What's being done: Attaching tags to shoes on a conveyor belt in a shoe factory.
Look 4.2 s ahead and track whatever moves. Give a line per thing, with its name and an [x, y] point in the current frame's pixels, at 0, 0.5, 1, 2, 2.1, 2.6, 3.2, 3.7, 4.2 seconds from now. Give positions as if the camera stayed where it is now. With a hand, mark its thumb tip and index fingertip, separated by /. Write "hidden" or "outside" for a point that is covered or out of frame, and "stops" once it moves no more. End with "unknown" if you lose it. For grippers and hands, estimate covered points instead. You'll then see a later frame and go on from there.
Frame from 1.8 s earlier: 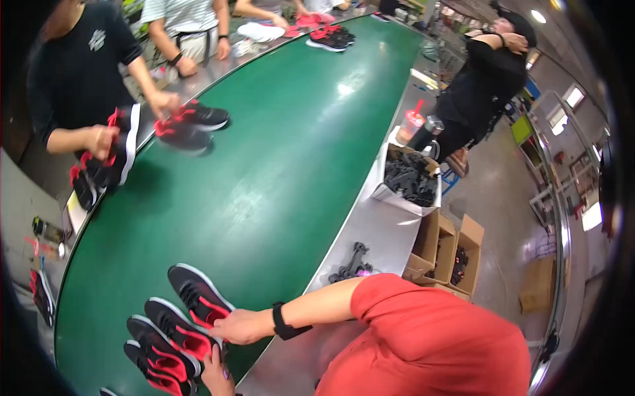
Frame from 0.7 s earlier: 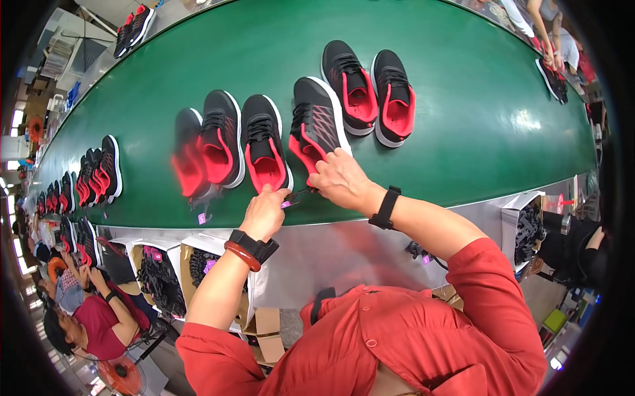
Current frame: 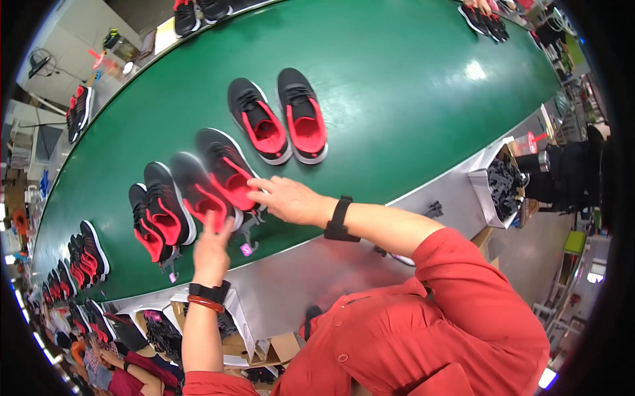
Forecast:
black and red sneaker (left shoe): [202, 192] [174, 209] stops
black and red sneaker (right shoe): [229, 170] [200, 187] stops
black and red sneaker (left shoe): [259, 121] [253, 117] [281, 167] [265, 181] [268, 179] [244, 202] [229, 210] [220, 210] [228, 222]
black and red sneaker (right shoe): [303, 116] [303, 116] [303, 116] [303, 116] [303, 116] [284, 167] [266, 180] [267, 180] [270, 205]
black plastic hanger with purple tag: hidden [402, 246] [399, 247] [314, 244] [313, 248] [280, 252] [268, 252] [263, 257] [271, 279]
left hand: [219, 247]/[230, 221] [297, 176]/[293, 139] [314, 213]/[306, 183] [293, 225]/[295, 217] [286, 225]/[288, 215] [279, 243]/[288, 215] [262, 253]/[271, 236] [259, 250]/[263, 237] [276, 271]/[247, 254]
right hand: [272, 210]/[258, 198] [387, 239]/[387, 237] [386, 250]/[385, 242] [322, 240]/[317, 242] [318, 241]/[316, 245] [332, 209]/[311, 192] [303, 224]/[302, 212] [297, 217]/[292, 208] [342, 239]/[331, 227]

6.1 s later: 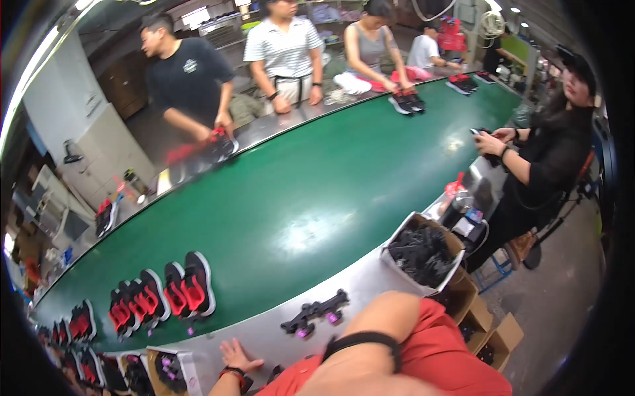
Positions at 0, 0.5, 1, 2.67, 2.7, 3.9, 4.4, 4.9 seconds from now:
left hand: [263, 363]/[231, 340] [242, 348]/[225, 331] [266, 365]/[231, 341] [264, 338]/[228, 342] [264, 338]/[228, 342] unknown

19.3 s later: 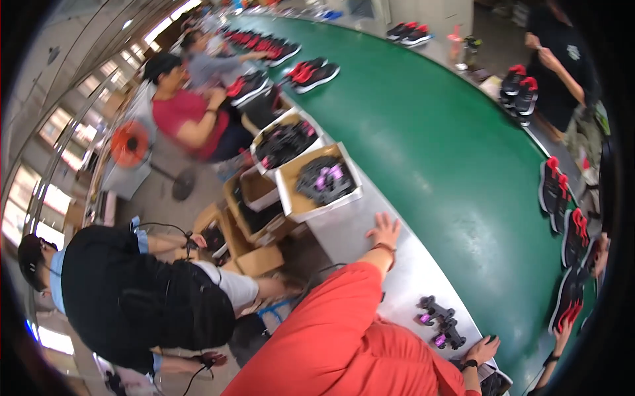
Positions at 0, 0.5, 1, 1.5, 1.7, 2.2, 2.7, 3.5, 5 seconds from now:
left hand: [388, 237]/[394, 219] [398, 236]/[404, 217] [406, 230]/[409, 217] [412, 222]/[411, 209] [412, 224]/[408, 212] [387, 237]/[406, 217] [382, 241]/[389, 221] [376, 233]/[385, 213] [370, 232]/[380, 210]
right hand: [490, 337]/[498, 338] [482, 307]/[486, 302] [389, 236]/[384, 233] [392, 237]/[385, 234] [388, 233]/[382, 231] [421, 256]/[419, 253] [484, 340]/[496, 339] [480, 337]/[492, 338] unknown

